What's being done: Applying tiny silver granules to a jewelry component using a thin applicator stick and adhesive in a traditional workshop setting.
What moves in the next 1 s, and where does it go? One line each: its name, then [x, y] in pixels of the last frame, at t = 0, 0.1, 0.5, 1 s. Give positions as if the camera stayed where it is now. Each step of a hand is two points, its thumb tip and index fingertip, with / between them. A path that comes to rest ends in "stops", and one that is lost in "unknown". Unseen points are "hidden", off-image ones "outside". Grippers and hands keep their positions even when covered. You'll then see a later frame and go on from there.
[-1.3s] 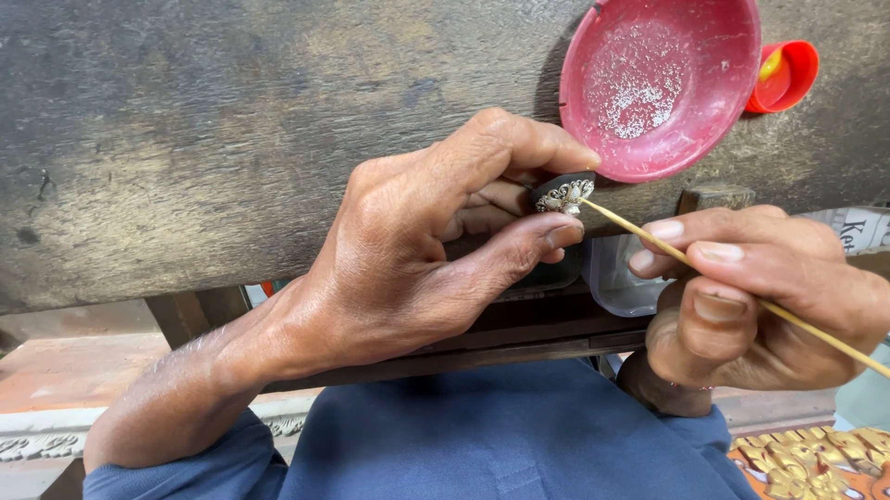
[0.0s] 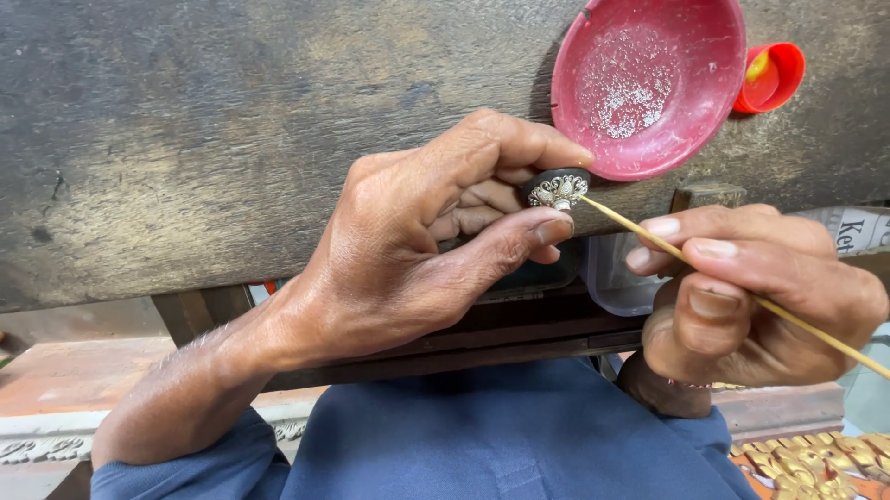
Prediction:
right hand: [715, 267]/[713, 250] [711, 271]/[710, 252] [708, 268]/[705, 245] [697, 264]/[687, 243]

